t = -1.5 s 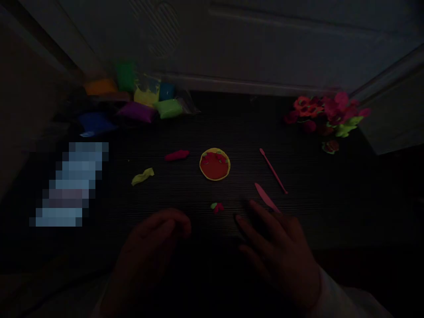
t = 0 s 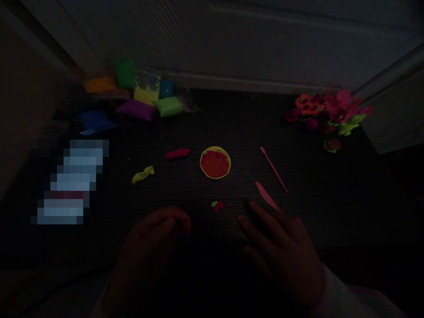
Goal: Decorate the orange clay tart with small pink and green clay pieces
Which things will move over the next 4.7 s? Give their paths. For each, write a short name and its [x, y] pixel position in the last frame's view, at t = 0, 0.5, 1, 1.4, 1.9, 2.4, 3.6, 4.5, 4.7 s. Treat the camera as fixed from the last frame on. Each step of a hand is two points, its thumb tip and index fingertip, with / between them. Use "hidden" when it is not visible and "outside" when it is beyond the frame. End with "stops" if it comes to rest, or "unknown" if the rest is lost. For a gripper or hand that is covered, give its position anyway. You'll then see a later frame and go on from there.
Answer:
tiny green clay piece: hidden [240, 218] [240, 218] [240, 219] [240, 220] [246, 218] [247, 225] [215, 201] [214, 201]
left hand: [183, 217]/[185, 220] [182, 218]/[185, 221] [184, 216]/[186, 219] [183, 218]/[184, 221] [181, 217]/[184, 220] [217, 226]/[227, 222] [210, 226]/[218, 217] [209, 216]/[214, 203] [209, 217]/[215, 205]
right hand: [244, 245]/[239, 220] [246, 244]/[240, 221] [247, 245]/[240, 221] [246, 243]/[239, 220] [250, 245]/[242, 224] [274, 246]/[260, 218] [252, 232]/[246, 226] [229, 208]/[222, 209] [227, 207]/[221, 209]

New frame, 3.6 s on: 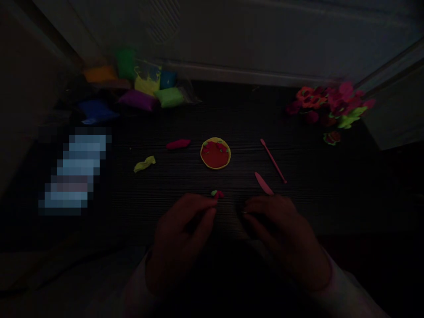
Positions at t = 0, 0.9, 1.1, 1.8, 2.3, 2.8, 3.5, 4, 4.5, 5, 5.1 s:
small pink clay berries with green leaf: [217, 193] [214, 193] [214, 194] [214, 195] [217, 196] [215, 194] [218, 226] [223, 268] [218, 259] [218, 254] [217, 255]
tiny green clay piece: [245, 212] [215, 189] [213, 189] [211, 191] [216, 191] [215, 190] [221, 229] hidden hidden hidden hidden
left hand: [210, 212]/[217, 204] [208, 204]/[214, 192] [208, 205]/[214, 193] [209, 205]/[215, 192] [212, 205]/[216, 191] [212, 202]/[216, 185] [223, 235]/[215, 212] [227, 274]/[219, 243] [223, 260]/[216, 242] [224, 257]/[215, 226] [224, 258]/[215, 228]
right hand: [250, 219]/[245, 213] [228, 196]/[221, 197] [226, 195]/[220, 198] [225, 198]/[218, 199] [231, 205]/[225, 195] [228, 199]/[222, 197] [232, 233]/[228, 233] [230, 265]/[226, 267] [226, 254]/[223, 258] [225, 253]/[223, 251] [225, 253]/[223, 251]

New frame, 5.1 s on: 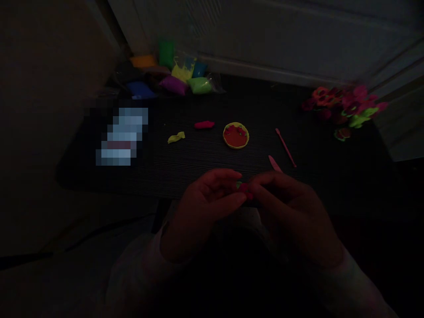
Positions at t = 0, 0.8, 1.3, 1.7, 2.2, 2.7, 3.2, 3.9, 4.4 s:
small pink clay berries with green leaf: [244, 190] [244, 191] [245, 193] [243, 190] [240, 183] [259, 129] [238, 125] [232, 133] [230, 136]
tiny green clay piece: hidden hidden hidden [248, 188] [242, 178] [263, 125] hidden hidden hidden
left hand: [247, 195]/[240, 177] [248, 197]/[243, 179] [247, 200]/[243, 181] [247, 196]/[240, 178] [241, 188]/[236, 174] [228, 148]/[227, 143] [221, 145]/[221, 142] stops
right hand: [250, 190]/[246, 193] [249, 192]/[246, 195] [249, 193]/[247, 197] [254, 190]/[251, 192] [247, 192]/[244, 185] [263, 137]/[263, 134] [242, 125]/[240, 125] [237, 134]/[236, 132] [234, 137]/[231, 136]

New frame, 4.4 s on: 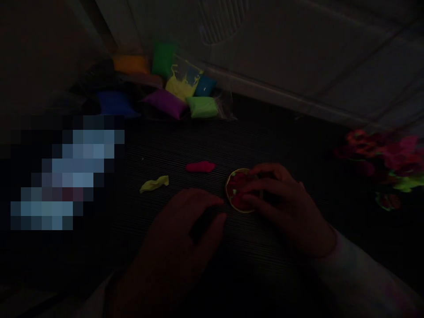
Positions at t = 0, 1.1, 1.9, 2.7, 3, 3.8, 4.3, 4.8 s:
small pink clay berries with green leaf: [238, 193] [237, 193] [241, 194] [246, 219] [247, 197] [266, 182] [248, 184] [247, 185]
left hand: [222, 216]/[224, 204] [221, 215]/[226, 204] [224, 214]/[230, 201] [233, 220]/[244, 214] [226, 214]/[236, 197] [230, 222]/[243, 210] [231, 217]/[243, 210] [234, 218]/[241, 210]
right hand: [244, 196]/[239, 193] [243, 195]/[237, 190] [249, 201]/[248, 195] [250, 225]/[245, 220] [253, 209]/[249, 201] [270, 193]/[268, 186] [254, 194]/[251, 187] [253, 195]/[250, 187]

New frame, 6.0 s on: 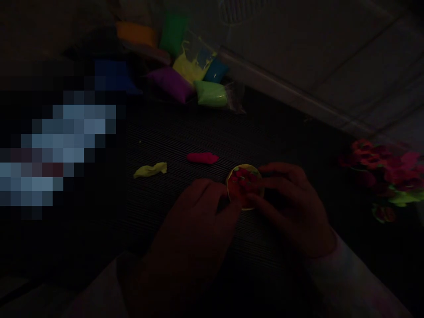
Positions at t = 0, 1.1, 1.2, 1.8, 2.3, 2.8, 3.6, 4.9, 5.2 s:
left hand: [232, 216]/[238, 208] [231, 216]/[240, 206] [232, 216]/[241, 207] [232, 217]/[240, 209] [233, 217]/[240, 207] [231, 217]/[240, 207] [230, 218]/[238, 206] [241, 184]/[246, 179] [236, 179]/[240, 167]
right hand: [251, 196]/[251, 187] [253, 191]/[252, 185] [254, 191]/[253, 185] [253, 192]/[252, 186] [254, 191]/[252, 185] [253, 192]/[251, 186] [253, 191]/[250, 187] [253, 190]/[249, 187] [274, 181]/[269, 176]

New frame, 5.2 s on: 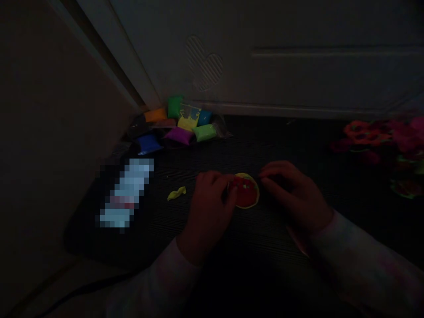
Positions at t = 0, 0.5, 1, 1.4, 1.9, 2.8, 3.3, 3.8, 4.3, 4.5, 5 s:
pink clay roll: [210, 177] [210, 177] [210, 177] [210, 177] [203, 172] [227, 244] [219, 250] [210, 188] [213, 176] stops
pink plastic clay knife: [297, 241] [297, 241] [297, 241] [297, 245] [307, 208] [338, 252] stops
left hand: [233, 187]/[236, 177] [249, 210]/[236, 167] [245, 205]/[238, 162] [202, 184]/[199, 158] [205, 184]/[201, 169] [232, 273]/[236, 247] [232, 268]/[235, 266] [213, 202]/[214, 193] [216, 182]/[214, 174] [214, 182]/[211, 175] [214, 183]/[209, 175]
right hand: [262, 182]/[258, 179] [268, 173]/[263, 172] [267, 169]/[263, 155] [318, 283]/[300, 260] [292, 230]/[294, 212] [234, 275]/[230, 252] [236, 281]/[237, 268] [267, 269]/[268, 263] [272, 272]/[257, 237] [257, 277]/[264, 269] [263, 251]/[247, 237]

